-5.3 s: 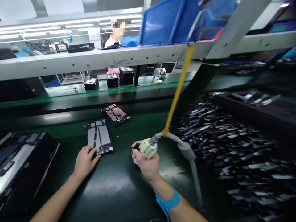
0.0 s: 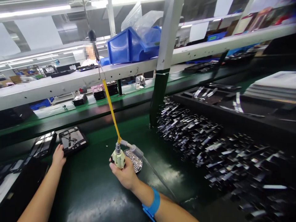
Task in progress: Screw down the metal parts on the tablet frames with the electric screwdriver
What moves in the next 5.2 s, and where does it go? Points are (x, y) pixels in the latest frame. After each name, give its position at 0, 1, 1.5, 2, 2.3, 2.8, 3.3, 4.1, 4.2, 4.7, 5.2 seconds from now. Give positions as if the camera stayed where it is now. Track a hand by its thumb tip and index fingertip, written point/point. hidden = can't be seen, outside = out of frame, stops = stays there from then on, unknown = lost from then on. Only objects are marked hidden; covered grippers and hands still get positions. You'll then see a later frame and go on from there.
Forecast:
pale green electric screwdriver: (118, 158) (124, 152) (123, 152) (123, 152) (123, 152) (123, 152) (125, 152) (115, 153) (113, 154) (113, 157) (111, 157)
black tablet frame with silver plate: hidden (100, 170) (105, 169) (104, 169) (103, 169) (102, 168) (94, 157) (74, 162) stops
right hand: (111, 164)/(111, 162) (114, 157)/(116, 153) (114, 157)/(115, 154) (113, 157)/(115, 154) (113, 157)/(115, 155) (113, 158)/(115, 154) (114, 157)/(116, 153) (105, 157)/(107, 153) (104, 159)/(106, 154) (103, 162)/(105, 157) (101, 162)/(104, 157)

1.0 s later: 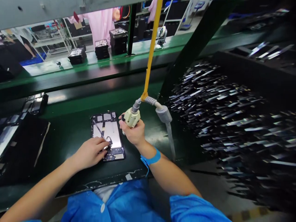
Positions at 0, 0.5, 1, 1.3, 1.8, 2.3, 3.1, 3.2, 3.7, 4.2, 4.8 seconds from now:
pale green electric screwdriver: (132, 117) (130, 117) (130, 117) (130, 117) (130, 117) (132, 117) (121, 118) (120, 118) (119, 121) (117, 121) (114, 123)
black tablet frame with silver plate: (107, 135) (113, 134) (111, 133) (110, 133) (108, 132) (99, 120) (75, 123) stops
left hand: (104, 150)/(110, 144) (106, 157)/(109, 154) (105, 162)/(111, 158) (104, 161)/(111, 158) (104, 160)/(110, 157) (105, 144)/(108, 142) (106, 143)/(109, 140) stops
right hand: (120, 121)/(121, 118) (119, 121)/(121, 118) (119, 121)/(121, 119) (119, 122)/(121, 119) (119, 122)/(121, 119) (119, 121)/(121, 117) (110, 121)/(112, 116) (108, 122)/(110, 118) (107, 125)/(110, 120) (105, 125)/(108, 120) (103, 127)/(105, 122)

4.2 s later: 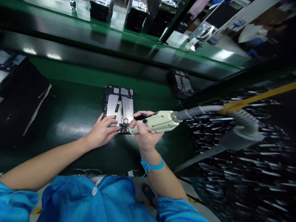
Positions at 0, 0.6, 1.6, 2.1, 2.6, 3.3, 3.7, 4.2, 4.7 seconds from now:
pale green electric screwdriver: (158, 122) (155, 124) (143, 126) (153, 124) (154, 124) (148, 126) (177, 116) (174, 115) (171, 115)
right hand: (136, 119)/(143, 115) (133, 121)/(139, 115) (126, 125)/(130, 119) (132, 121)/(138, 116) (133, 121)/(138, 116) (129, 123)/(133, 119) (162, 109)/(165, 109) (158, 110)/(161, 109) (156, 110)/(159, 110)

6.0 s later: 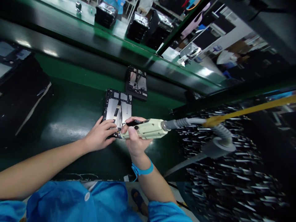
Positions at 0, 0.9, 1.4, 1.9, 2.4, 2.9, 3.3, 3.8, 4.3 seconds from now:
pale green electric screwdriver: (148, 129) (141, 131) (171, 133) (169, 131) (158, 126) (159, 124) (167, 118) (165, 122) (168, 124)
black tablet frame with silver plate: (118, 112) (124, 111) (112, 122) (90, 56) (79, 48) stops
black tablet frame with silver plate: (137, 83) (137, 83) (137, 83) (137, 83) (137, 83) (137, 83) (137, 83) (126, 69) (131, 70)
left hand: (113, 137)/(119, 132) (115, 135)/(116, 129) (100, 141)/(101, 131) (88, 81)/(87, 75) (86, 85)/(83, 80) (91, 92)/(92, 89) (92, 93)/(92, 90) (98, 73)/(94, 71) (103, 69)/(97, 69)
right hand: (129, 126)/(134, 121) (122, 126)/(127, 122) (145, 126)/(148, 123) (144, 125)/(146, 121) (138, 121)/(139, 118) (142, 119)/(143, 115) (148, 116)/(152, 111) (149, 122)/(147, 116) (151, 125)/(148, 119)

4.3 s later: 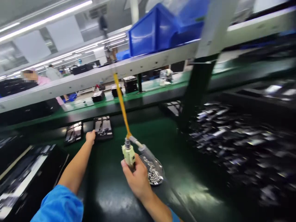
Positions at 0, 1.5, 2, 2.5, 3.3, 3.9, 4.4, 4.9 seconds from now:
pale green electric screwdriver: (129, 155) hidden hidden (118, 147) stops
black tablet frame with silver plate: (103, 128) hidden hidden (82, 196) (88, 188) (93, 186) (95, 184) (91, 179)

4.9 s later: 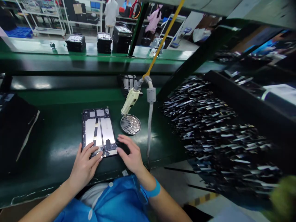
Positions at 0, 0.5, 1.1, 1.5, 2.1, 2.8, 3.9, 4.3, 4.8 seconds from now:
pale green electric screwdriver: (131, 101) (131, 101) (131, 101) (129, 94) (126, 99) (103, 110) (127, 99) (126, 101) (125, 101)
black tablet frame with silver plate: (99, 131) (98, 123) (99, 118) stops
left hand: (97, 157)/(103, 153) (97, 142)/(100, 140) (100, 136)/(103, 134) stops
right hand: (119, 148)/(119, 141) (122, 120)/(132, 98) (123, 123)/(135, 115) (121, 98)/(124, 95) (121, 103)/(125, 99) (106, 118)/(110, 111) (123, 104)/(126, 101) (121, 105)/(124, 101) (120, 105)/(124, 101)

